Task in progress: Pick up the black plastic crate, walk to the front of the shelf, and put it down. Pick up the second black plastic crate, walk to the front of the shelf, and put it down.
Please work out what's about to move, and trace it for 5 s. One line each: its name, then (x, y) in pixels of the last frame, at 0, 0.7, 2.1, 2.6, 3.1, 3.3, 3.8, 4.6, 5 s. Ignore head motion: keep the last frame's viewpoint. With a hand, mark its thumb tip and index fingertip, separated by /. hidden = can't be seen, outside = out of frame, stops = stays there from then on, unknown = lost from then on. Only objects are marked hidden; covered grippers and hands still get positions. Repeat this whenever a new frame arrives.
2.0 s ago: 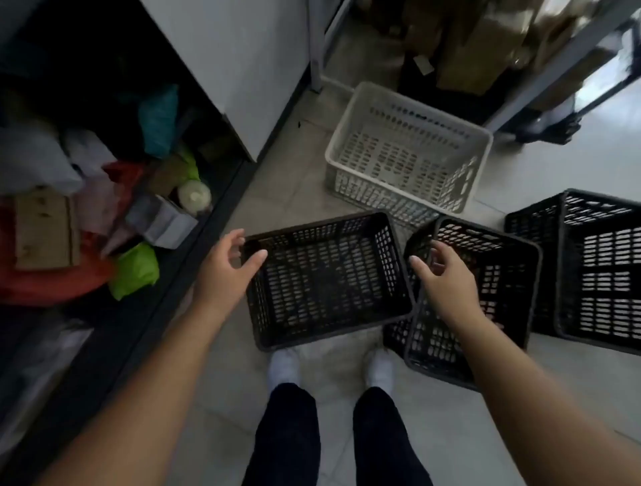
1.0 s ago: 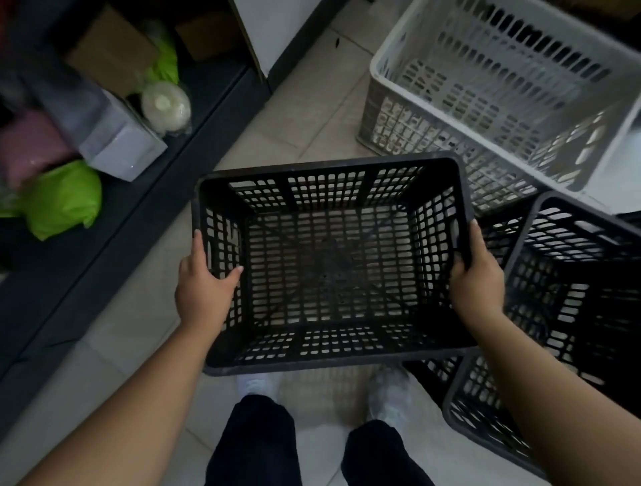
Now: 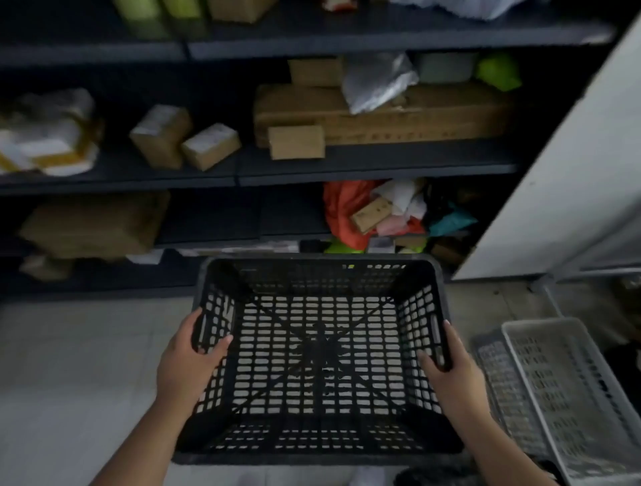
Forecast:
black plastic crate: (320, 356) outside outside outside outside outside outside hidden hidden
left hand: (231, 339)/(203, 312) outside outside outside outside outside outside outside outside
right hand: (419, 353)/(444, 322) outside outside outside outside outside outside outside outside

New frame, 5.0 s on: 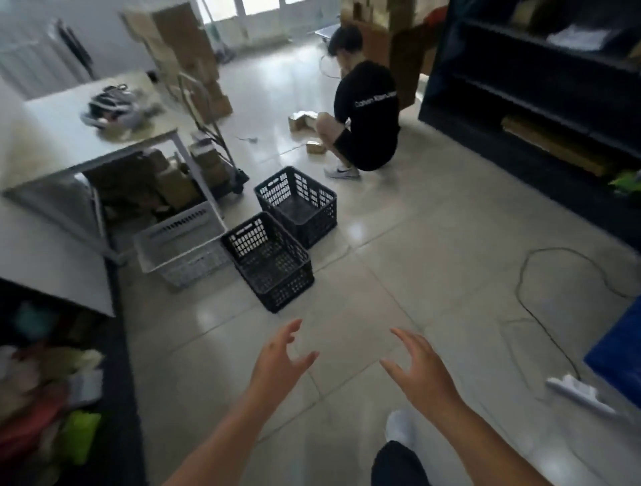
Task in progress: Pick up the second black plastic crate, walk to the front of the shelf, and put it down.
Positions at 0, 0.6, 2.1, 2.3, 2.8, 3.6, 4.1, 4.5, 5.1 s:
black plastic crate: (268, 261) (268, 261) (260, 252) (265, 258) (266, 259) (234, 268) (223, 362) outside outside
left hand: (318, 351)/(302, 320) (250, 256)/(231, 251) (265, 264)/(264, 280) (273, 270)/(277, 289) (281, 278)/(280, 283) (245, 306)/(245, 306) (269, 441)/(273, 441) outside outside
right hand: (384, 358)/(391, 329) (297, 223)/(294, 211) (243, 220)/(235, 216) (246, 226)/(237, 222) (245, 221)/(233, 224) (206, 219)/(189, 223) (158, 292)/(132, 306) (104, 479)/outside outside

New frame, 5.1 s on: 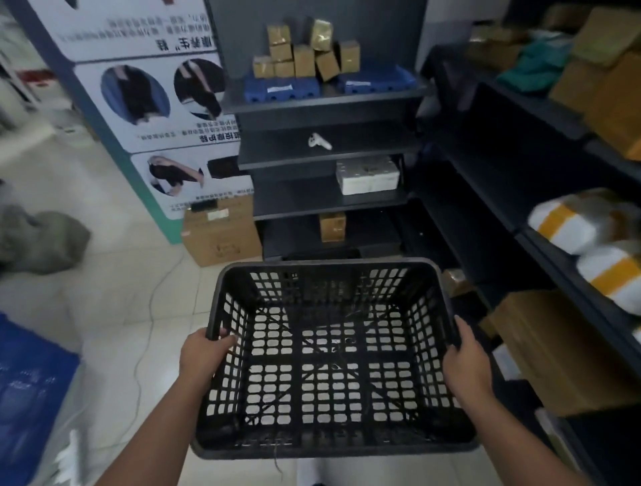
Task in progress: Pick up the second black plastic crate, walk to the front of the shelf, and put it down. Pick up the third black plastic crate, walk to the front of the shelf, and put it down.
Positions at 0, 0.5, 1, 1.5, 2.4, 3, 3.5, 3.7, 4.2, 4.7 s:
black plastic crate: (332, 353) (323, 248) (325, 231) (321, 241) (323, 243) (325, 245) (325, 245) (325, 245) hidden hidden
left hand: (237, 336)/(228, 334) (255, 247)/(248, 247) (275, 239)/(271, 239) (273, 248)/(271, 250) (276, 249)/(275, 251) (277, 241)/(264, 236) (252, 260)/(233, 259) (232, 306)/(211, 306) outside unknown
right hand: (455, 346)/(457, 315) (401, 242)/(403, 224) (377, 225)/(379, 215) (369, 238)/(369, 226) (372, 242)/(373, 230) (354, 226)/(354, 217) (304, 224)/(298, 215) (278, 251)/(267, 242) outside outside

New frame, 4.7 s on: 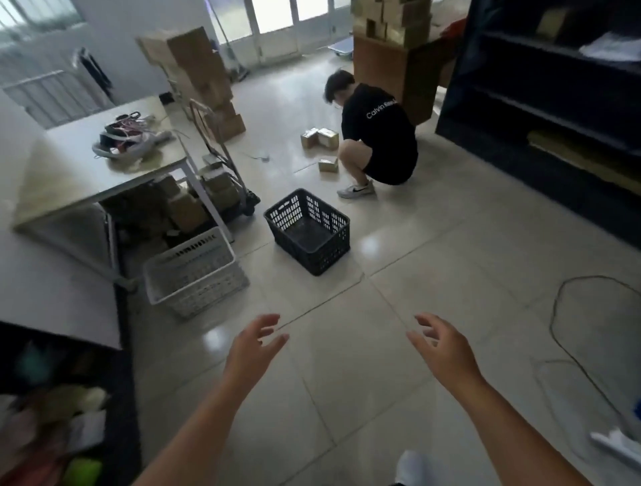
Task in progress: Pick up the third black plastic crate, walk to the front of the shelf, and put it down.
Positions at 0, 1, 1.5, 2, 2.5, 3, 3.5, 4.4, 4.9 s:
black plastic crate: (309, 230) (309, 230) (309, 230) (309, 230) (307, 230) (306, 216) (325, 184) (367, 426) outside
left hand: (288, 336)/(282, 319) (255, 166)/(250, 161) (268, 153)/(263, 149) (282, 192)/(280, 188) (282, 206)/(283, 201) (279, 188)/(282, 185) (307, 144)/(312, 139) (454, 307)/(485, 324) outside
right hand: (410, 333)/(414, 320) (319, 170)/(328, 168) (318, 165)/(328, 165) (319, 216)/(330, 217) (330, 237)/(340, 233) (335, 227)/(344, 223) (343, 213)/(356, 207) outside unknown

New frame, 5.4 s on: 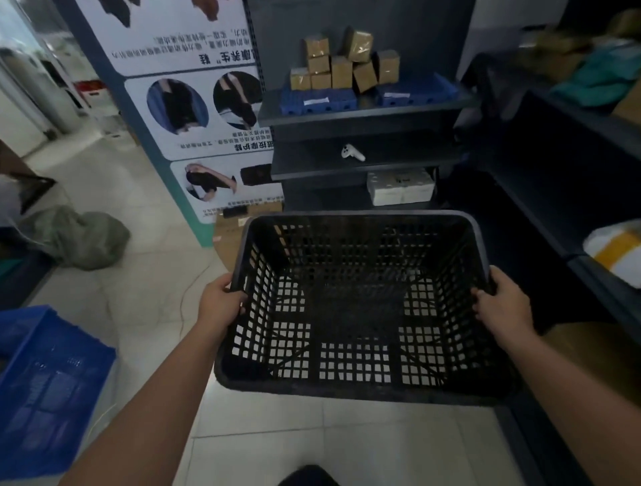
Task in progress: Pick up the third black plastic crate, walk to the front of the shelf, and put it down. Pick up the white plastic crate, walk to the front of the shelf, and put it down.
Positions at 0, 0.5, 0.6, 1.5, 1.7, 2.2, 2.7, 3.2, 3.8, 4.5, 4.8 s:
black plastic crate: (363, 311) (355, 208) (357, 200) (356, 205) (357, 206) (349, 230) stops
left hand: (242, 301)/(250, 278) (287, 221)/(288, 212) (291, 215)/(291, 208) (300, 215)/(300, 210) (301, 218)/(303, 209) (306, 216)/(291, 210) (298, 218)/(273, 211) (217, 398)/(166, 411) unknown
right hand: (478, 286)/(476, 267) (431, 209)/(431, 201) (427, 203)/(427, 196) (411, 210)/(412, 204) (412, 211)/(415, 204) (401, 202)/(404, 191) (355, 194)/(350, 184) (262, 292)/(243, 277) outside unknown

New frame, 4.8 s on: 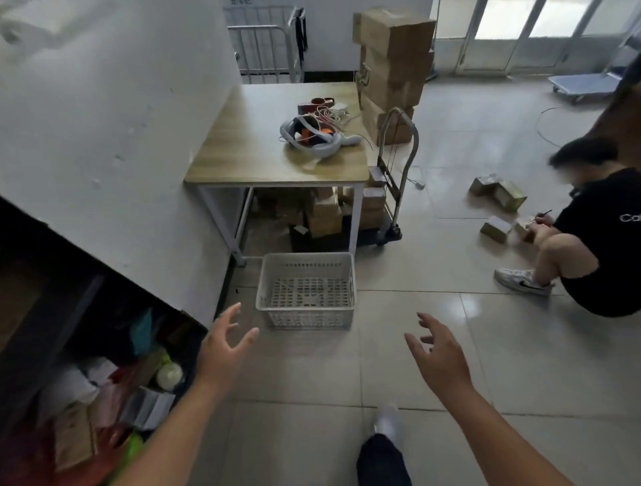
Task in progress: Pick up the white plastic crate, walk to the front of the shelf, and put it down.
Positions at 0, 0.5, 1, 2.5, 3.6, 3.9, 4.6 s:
white plastic crate: (306, 290) (306, 290) (306, 290) (286, 255) hidden hidden hidden
left hand: (255, 330)/(241, 304) (271, 260)/(262, 243) (273, 277)/(266, 266) (193, 282)/(183, 257) unknown
right hand: (409, 336)/(418, 315) (367, 248)/(373, 238) (347, 271)/(354, 265) (344, 202)/(337, 182) unknown

